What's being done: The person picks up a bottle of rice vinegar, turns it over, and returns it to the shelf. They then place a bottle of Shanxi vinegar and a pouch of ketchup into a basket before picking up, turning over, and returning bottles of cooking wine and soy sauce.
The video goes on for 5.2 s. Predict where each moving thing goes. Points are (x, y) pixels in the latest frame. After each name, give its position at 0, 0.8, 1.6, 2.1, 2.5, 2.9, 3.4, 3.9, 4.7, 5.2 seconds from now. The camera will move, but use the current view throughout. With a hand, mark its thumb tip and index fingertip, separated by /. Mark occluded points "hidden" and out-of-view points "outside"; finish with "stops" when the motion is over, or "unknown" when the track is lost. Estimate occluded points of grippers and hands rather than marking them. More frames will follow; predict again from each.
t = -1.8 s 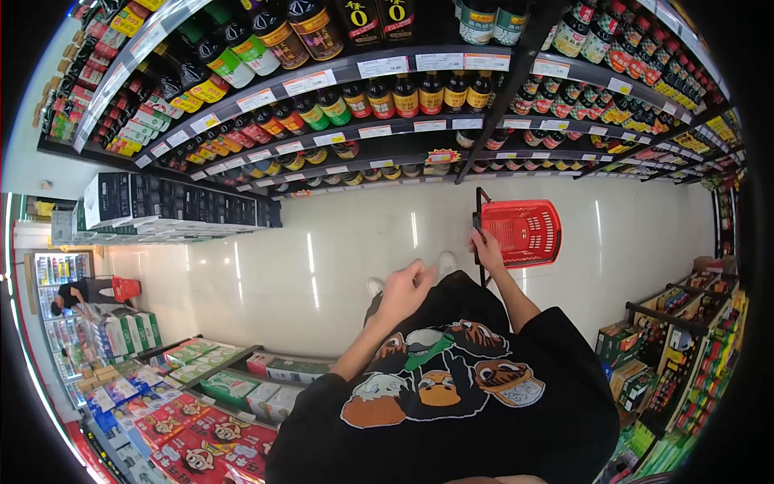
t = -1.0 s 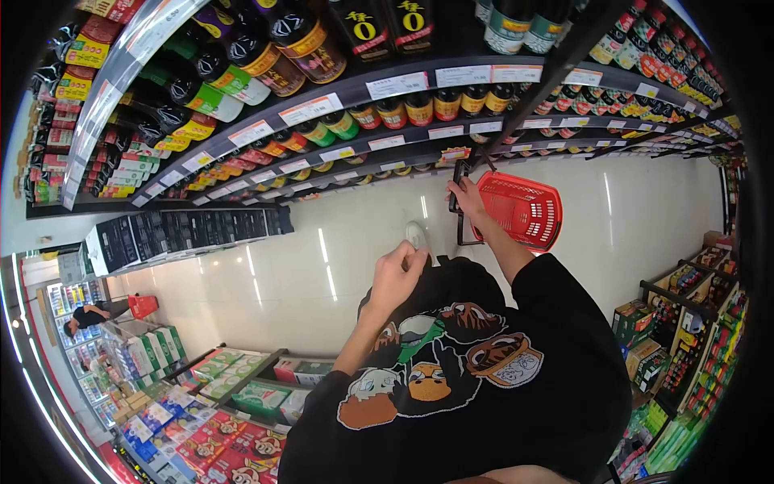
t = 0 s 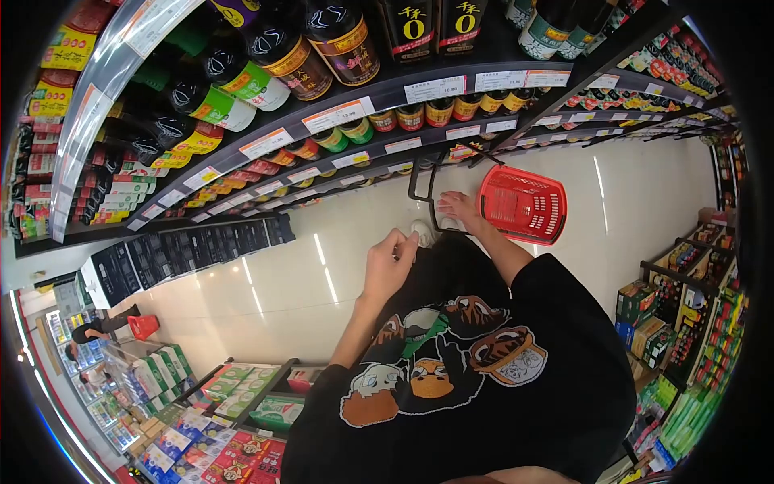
soy sauce bottle with brown label and purple neck: (341, 41) (341, 41) (343, 36) (345, 42) (347, 48) (356, 73) (419, 221) (368, 259) (340, 292) (339, 289)
left hand: (415, 238)/(407, 251) (360, 137)/(345, 120) outside outside (348, 8)/outside (363, 31)/(336, 26) (402, 166)/(388, 149) (298, 246)/(333, 220) (274, 272)/(319, 269) (270, 278)/(316, 273)
right hand: (441, 195)/(441, 195) (460, 184)/(447, 185) (456, 167)/(438, 172) (425, 94)/(400, 94) (425, 128)/(404, 131) (443, 149)/(437, 95) (484, 287)/(405, 245) (375, 293)/(339, 292) (340, 310)/(307, 313) (348, 304)/(314, 304)

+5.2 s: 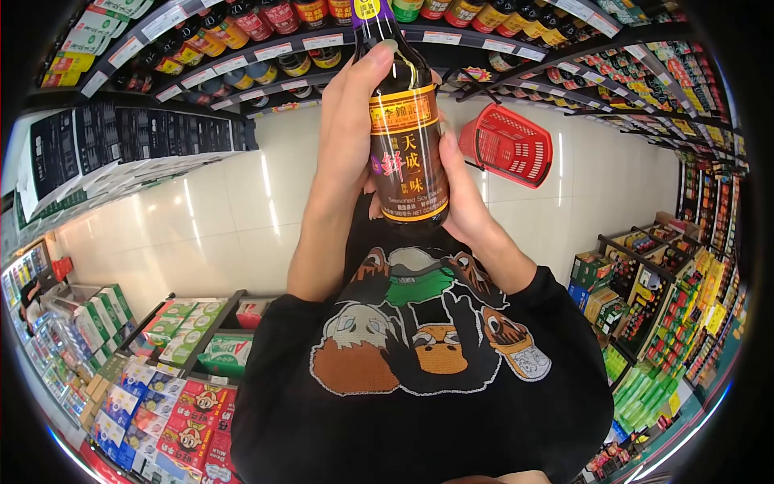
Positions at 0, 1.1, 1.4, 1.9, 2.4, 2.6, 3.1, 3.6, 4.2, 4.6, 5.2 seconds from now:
soy sauce bottle with brown label and purple neck: (404, 131) (407, 129) (413, 128) (425, 122) (415, 116) (409, 119) (413, 113) (419, 114) (437, 87) (434, 103) (440, 101)
left hand: (369, 51)/(417, 76) (382, 37)/(428, 54) (345, 44)/(415, 48) (324, 36)/(467, 53) (321, 38)/(456, 48) (312, 39)/(449, 51) (334, 26)/(450, 58) (376, 20)/(440, 57) (385, 17)/(408, 33) (345, 16)/(480, 61) (354, 12)/(476, 60)
right hand: (457, 125)/(383, 134) (395, 210)/(390, 155) (424, 210)/(392, 152) (465, 203)/(391, 158) (441, 200)/(392, 150) (426, 208)/(392, 154) (441, 188)/(394, 137) (421, 173)/(404, 120) (446, 144)/(408, 113) (490, 149)/(391, 134) (498, 141)/(396, 120)

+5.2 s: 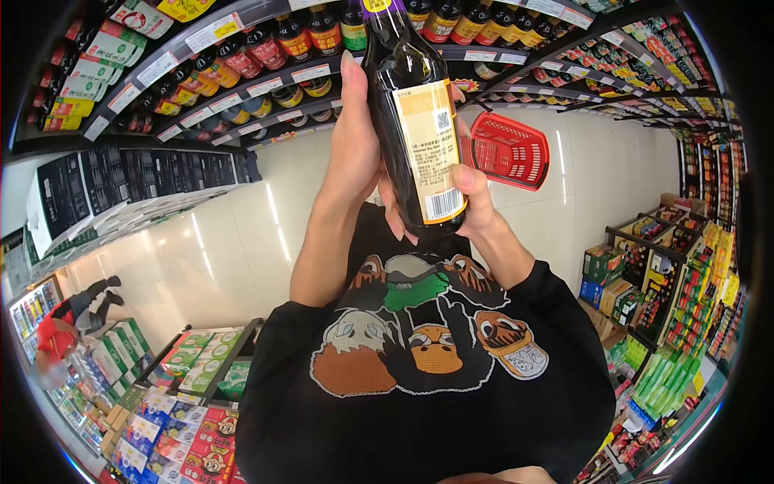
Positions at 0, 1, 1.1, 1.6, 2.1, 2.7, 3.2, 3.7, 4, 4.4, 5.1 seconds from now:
soy sauce bottle with brown label and purple neck: (414, 131) (450, 98) (452, 101) (441, 122) (434, 161) (437, 168) (394, 141) (392, 149) (395, 140) (400, 148) (408, 171)
left hand: (324, 60)/(446, 84) (437, 55)/(443, 52) (446, 62)/(446, 54) (416, 47)/(423, 29) (467, 166)/(461, 145) (452, 185)/(458, 160) (315, 47)/(333, 95) outside/(350, 29) (337, 34)/(388, 39) (389, 66)/(389, 57) (385, 63)/(393, 50)
right hand: (469, 163)/(378, 152) (428, 163)/(432, 124) (429, 165)/(432, 128) (423, 192)/(432, 152) (404, 200)/(425, 141) (395, 201)/(415, 149) (405, 203)/(428, 136) (416, 226)/(395, 166) (402, 200)/(395, 163) (402, 206)/(400, 169) (449, 235)/(403, 190)

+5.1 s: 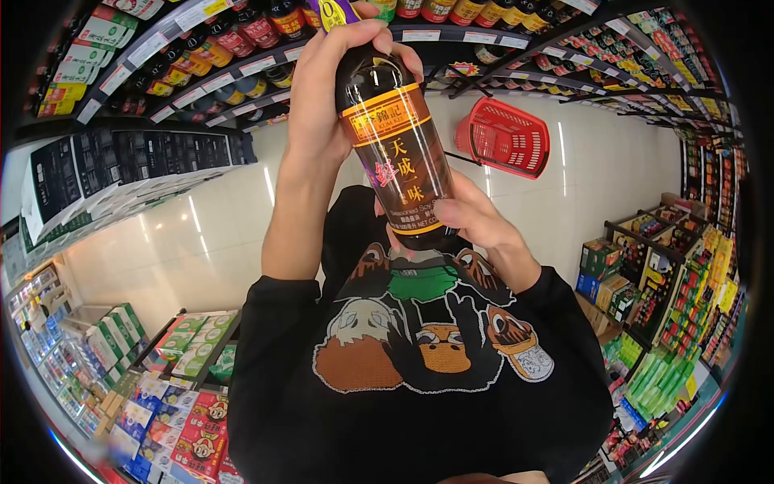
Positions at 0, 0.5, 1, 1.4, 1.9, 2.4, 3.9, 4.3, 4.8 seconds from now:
soy sauce bottle with brown label and purple neck: (389, 139) (398, 144) (450, 165) (574, 172) (575, 169) (542, 142) (477, 131) stops
left hand: (364, 26)/(375, 13) (378, 48)/(400, 45) (458, 95)/(449, 116) (587, 164)/(583, 169) (576, 177)/(582, 164) (545, 150)/(550, 139) (505, 142)/(503, 132) (504, 144)/(501, 133) (510, 152)/(509, 143)
right hand: (433, 211)/(388, 163) (418, 226)/(408, 161) (459, 222)/(462, 162) (568, 199)/(569, 165) (581, 176)/(588, 159) (549, 152)/(555, 140) (479, 137)/(478, 131) (478, 136)/(477, 126) (499, 152)/(496, 150)

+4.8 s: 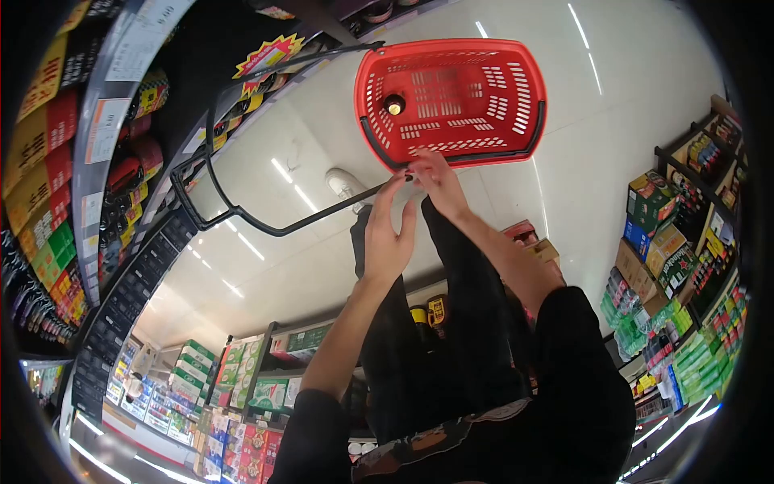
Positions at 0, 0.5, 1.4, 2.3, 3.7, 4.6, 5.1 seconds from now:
left hand: (408, 204)/(403, 183) (467, 402)/(485, 412) outside (200, 449)/(197, 451) (99, 444)/(106, 444) (95, 435)/(101, 435) (92, 429)/(99, 430)
right hand: (419, 166)/(418, 155) (554, 390)/(544, 388) outside (198, 479)/(194, 476) unknown

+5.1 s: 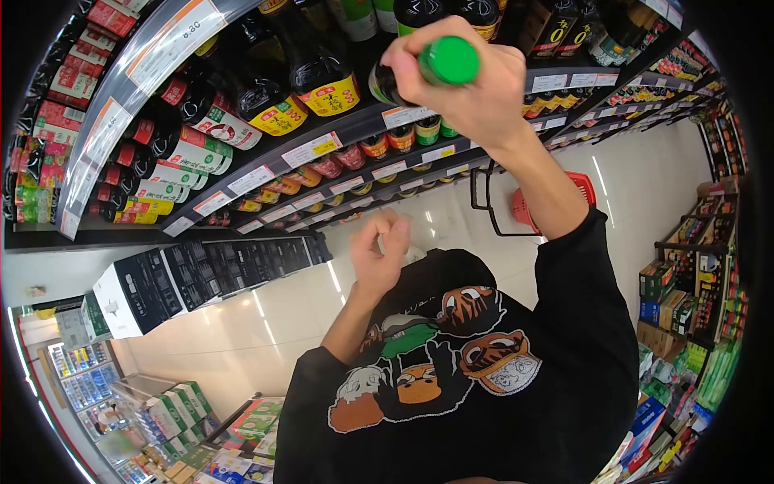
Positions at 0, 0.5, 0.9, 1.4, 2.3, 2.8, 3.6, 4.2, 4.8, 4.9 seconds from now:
soy sauce bottle with green-white label and green cap: (405, 76) (435, 171) (452, 193) (453, 206) (456, 221) (447, 173) (449, 172) (453, 171) (447, 171) (444, 171)
soy sauce bottle with brown label and purple neck: (481, 15) (481, 15) (481, 15) (481, 15) (481, 15) (487, 39) (486, 29) (498, 25) (529, 47) (535, 64)
left hand: (401, 225)/(390, 244) (382, 172)/(442, 174) (406, 182)/(473, 206) (414, 192)/(472, 214) (414, 227)/(476, 241) (415, 184)/(473, 178) (418, 185)/(471, 172) (425, 187)/(477, 172) (417, 187)/(473, 173) (414, 183)/(467, 167)
right hand: (400, 53)/(413, 47) (421, 90)/(418, 104) (451, 99)/(428, 109) (460, 117)/(437, 123) (459, 136)/(424, 135) (471, 62)/(497, 28) (455, 56)/(479, 19) (462, 48)/(487, 23) (492, 74)/(498, 44) (500, 85)/(499, 62)

